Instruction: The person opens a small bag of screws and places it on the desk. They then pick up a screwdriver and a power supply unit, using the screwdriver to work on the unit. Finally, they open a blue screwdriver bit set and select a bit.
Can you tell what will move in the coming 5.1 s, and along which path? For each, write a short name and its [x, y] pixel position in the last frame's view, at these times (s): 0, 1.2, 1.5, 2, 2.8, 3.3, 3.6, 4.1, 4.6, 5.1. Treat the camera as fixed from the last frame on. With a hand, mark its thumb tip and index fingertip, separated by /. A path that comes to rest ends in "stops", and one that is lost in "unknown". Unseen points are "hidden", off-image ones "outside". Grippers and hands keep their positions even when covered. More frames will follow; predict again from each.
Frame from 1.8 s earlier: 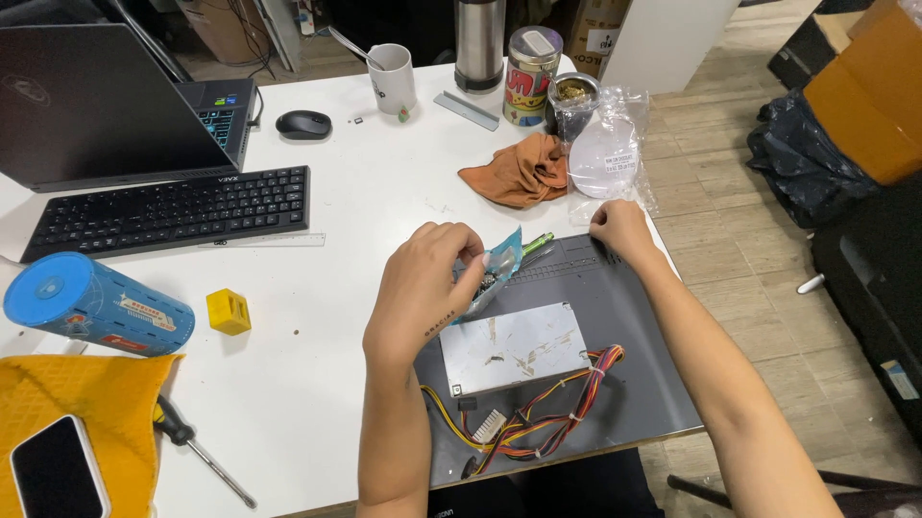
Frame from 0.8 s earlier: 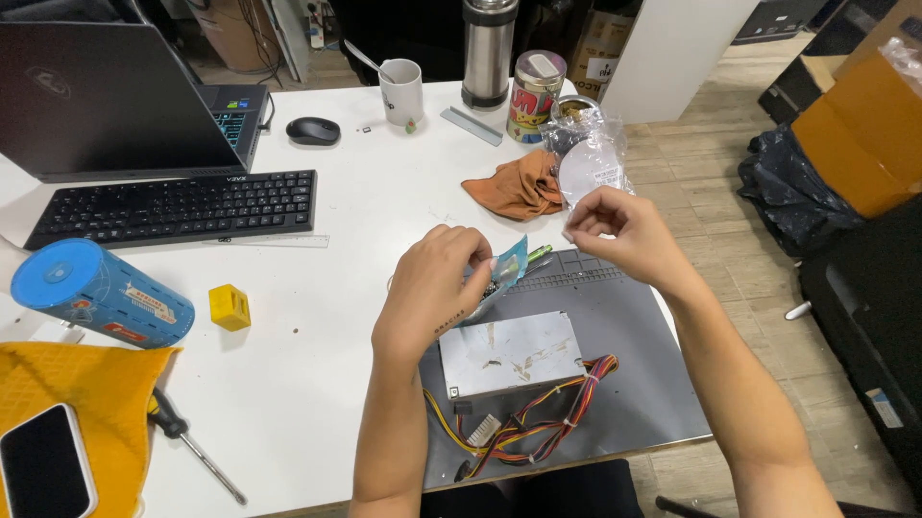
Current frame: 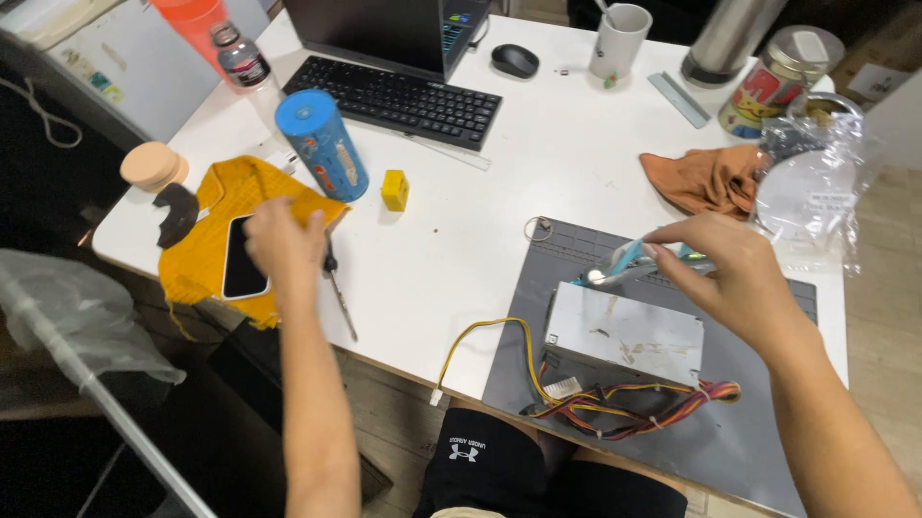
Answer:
blue and clear zip bag of screws: [634, 262] [653, 297] stops
left hand: [317, 213]/[289, 201] [268, 251]/[226, 248] [291, 246]/[250, 238] [453, 257]/[451, 245] [273, 246]/[228, 249] [267, 249]/[236, 245] [269, 243]/[220, 240] [269, 243]/[230, 245] [478, 285]/[477, 270] [650, 337]/[640, 320]
right hand: [655, 250]/[650, 242] [784, 282]/[789, 286] [770, 278]/[781, 293] [769, 292]/[780, 298] [759, 315]/[755, 304] [748, 312]/[743, 306] [743, 304]/[740, 303] [747, 306]/[743, 308] [689, 318]/[687, 310] [685, 300]/[687, 294]

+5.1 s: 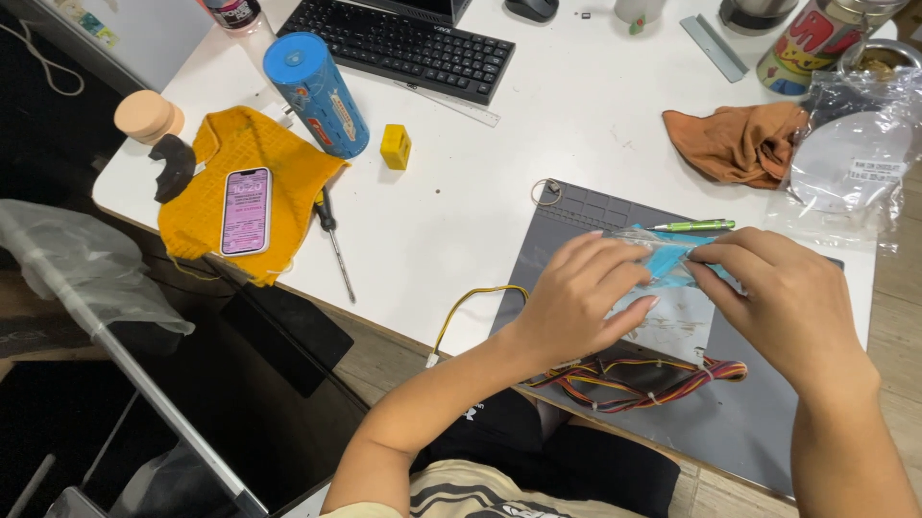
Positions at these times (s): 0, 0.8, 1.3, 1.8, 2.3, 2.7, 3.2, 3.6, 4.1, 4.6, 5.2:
blue and clear zip bag of screws: [663, 259] [649, 205] [649, 208] [648, 207] [644, 208] [644, 207] [645, 207] [642, 206] [625, 214] [625, 214] [644, 207]
left hand: [656, 300]/[647, 281] [665, 185]/[661, 183] [677, 181]/[659, 193] [667, 188]/[661, 185] [659, 192]/[653, 185] [657, 190]/[650, 185] [656, 191]/[648, 186] [650, 189]/[647, 182] [646, 197]/[647, 174] [631, 195]/[639, 162] [635, 187]/[621, 191]
right hand: [698, 263]/[700, 257] [758, 296]/[763, 284] [741, 271]/[747, 266] [743, 266]/[747, 267] [796, 279]/[808, 276] [778, 280]/[777, 272] [787, 275]/[789, 272] [811, 300]/[816, 294] [662, 183]/[660, 183] [655, 183]/[653, 186] [662, 192]/[681, 151]

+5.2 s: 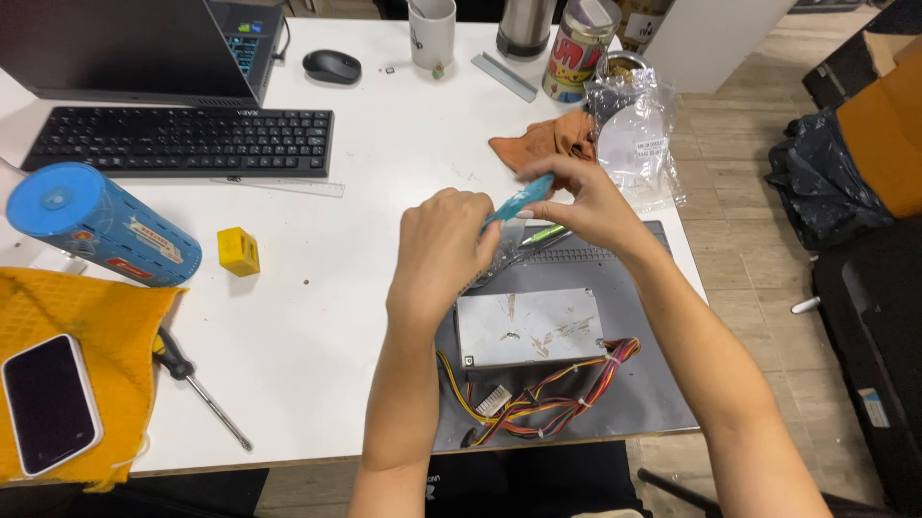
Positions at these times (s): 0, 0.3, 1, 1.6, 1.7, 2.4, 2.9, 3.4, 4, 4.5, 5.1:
blue and clear zip bag of screws: [507, 230] [513, 216] [504, 211] [493, 210] [493, 209] [490, 212] [489, 183] [493, 111] [524, 156] [523, 169] [523, 169]
left hand: [495, 222]/[484, 229] [507, 192]/[500, 188] [513, 176]/[510, 175] [488, 180]/[476, 174] [481, 172]/[472, 174] [503, 179]/[495, 181] [473, 148]/[455, 126] [371, 136]/[379, 132] [394, 151]/[405, 151] [434, 196]/[438, 202] [494, 258]/[490, 253]
right hand: [518, 217]/[519, 177] [532, 195]/[543, 190] [526, 180]/[530, 180] [533, 181]/[535, 174] [528, 178]/[532, 175] [507, 186]/[511, 179] [503, 147]/[507, 144] [517, 84]/[523, 86] [574, 158]/[570, 158] [645, 305]/[636, 303] [681, 343]/[671, 345]

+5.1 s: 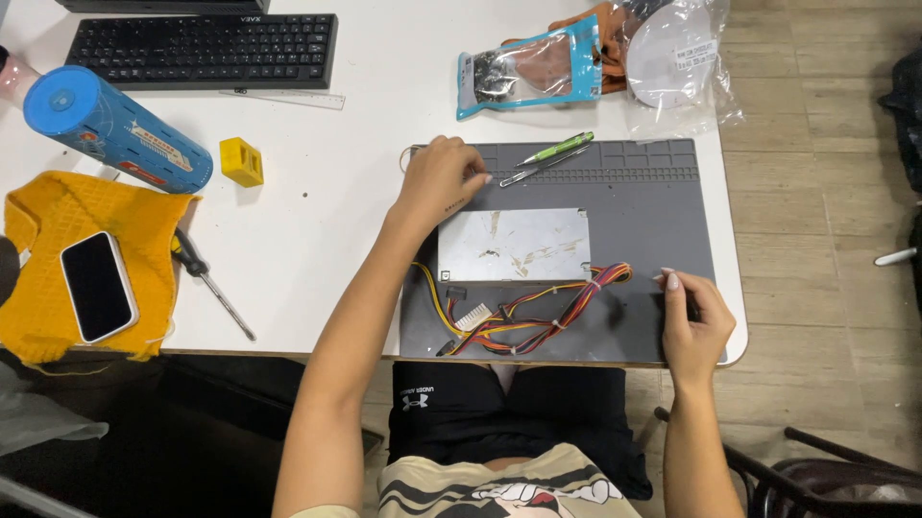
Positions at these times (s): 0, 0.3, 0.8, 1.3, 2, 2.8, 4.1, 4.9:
metal tweezers: [540, 167] [540, 167] [537, 167] [502, 169] [489, 174] stops
left hand: [484, 176]/[480, 170] [524, 174]/[514, 156] [499, 180]/[499, 172] [465, 172]/[470, 163] [435, 263]/[440, 253] [451, 342]/[458, 330] [507, 409]/[484, 388] [475, 290]/[455, 219]
right hand: [676, 274]/[665, 275] [678, 278]/[663, 280] [675, 278]/[657, 284] [665, 279]/[651, 285] [605, 305]/[633, 254] [585, 305]/[611, 298] [539, 373]/[557, 365] [715, 329]/[696, 309]

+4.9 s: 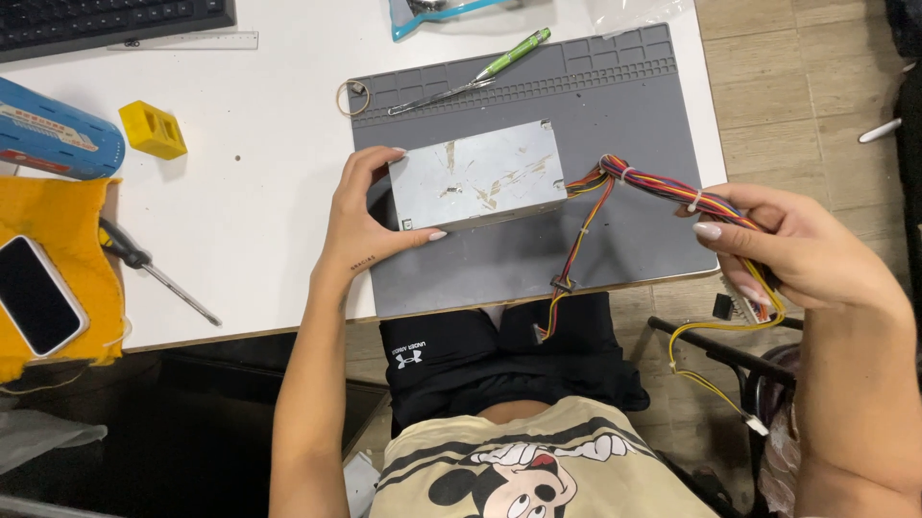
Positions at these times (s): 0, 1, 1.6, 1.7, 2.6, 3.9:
metal power supply unit with cables: [477, 177] [494, 232] [496, 232] [500, 234] [489, 229] [489, 229]
green precision screwdriver: [513, 55] [513, 55] [513, 55] [513, 55] [501, 67] [644, 68]
metal tweezers: [439, 96] [439, 96] [439, 96] [439, 96] [433, 93] [403, 163]
left hand: [440, 233]/[404, 156] [426, 242]/[411, 207] [449, 244]/[441, 226] [440, 216]/[433, 209] [421, 121]/[409, 93] [370, 171]/[358, 166]
right hand: [702, 235]/[681, 216] [718, 132]/[699, 144] [739, 106]/[733, 82] [729, 106]/[720, 81] [530, 66]/[516, 52] [654, 89]/[666, 74]

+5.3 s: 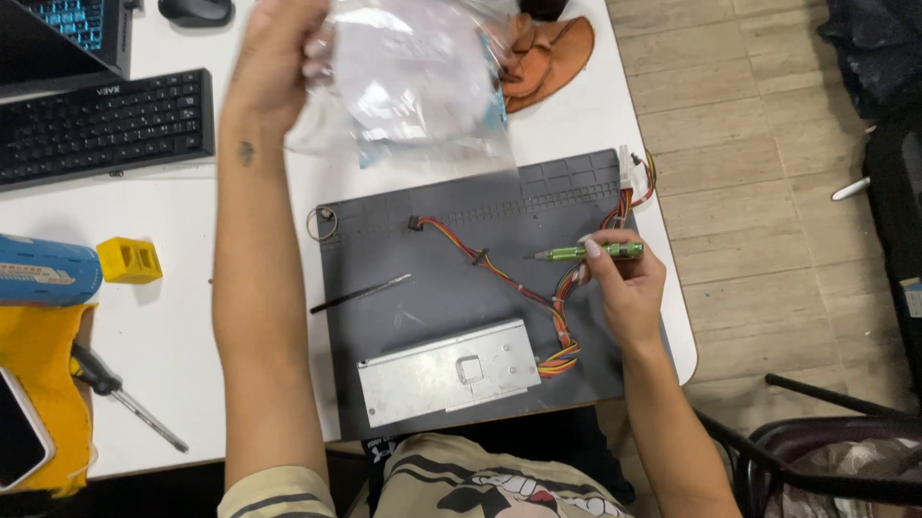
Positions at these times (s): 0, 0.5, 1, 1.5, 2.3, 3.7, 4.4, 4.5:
metal power supply unit with cables: [449, 373] [449, 373] [449, 373] [449, 374] [441, 368] [416, 354] [411, 337] [410, 335]
green precision screwdriver: [591, 252] [567, 357] [520, 414] [469, 424] [496, 377] [509, 371] [559, 375] [561, 376]
left hand: [327, 5]/[307, 26] [238, 104]/[248, 107] [426, 347]/[417, 323] [470, 410]/[430, 356] [465, 395]/[429, 352] [431, 383]/[414, 344] [417, 363]/[419, 338] [412, 361]/[420, 339]
right hand: [591, 244]/[589, 244] [626, 346]/[624, 321] [585, 391]/[574, 375] [567, 381]/[562, 373] [570, 391]/[567, 399] [545, 386]/[559, 396] [558, 392]/[594, 415] [556, 385]/[604, 411]

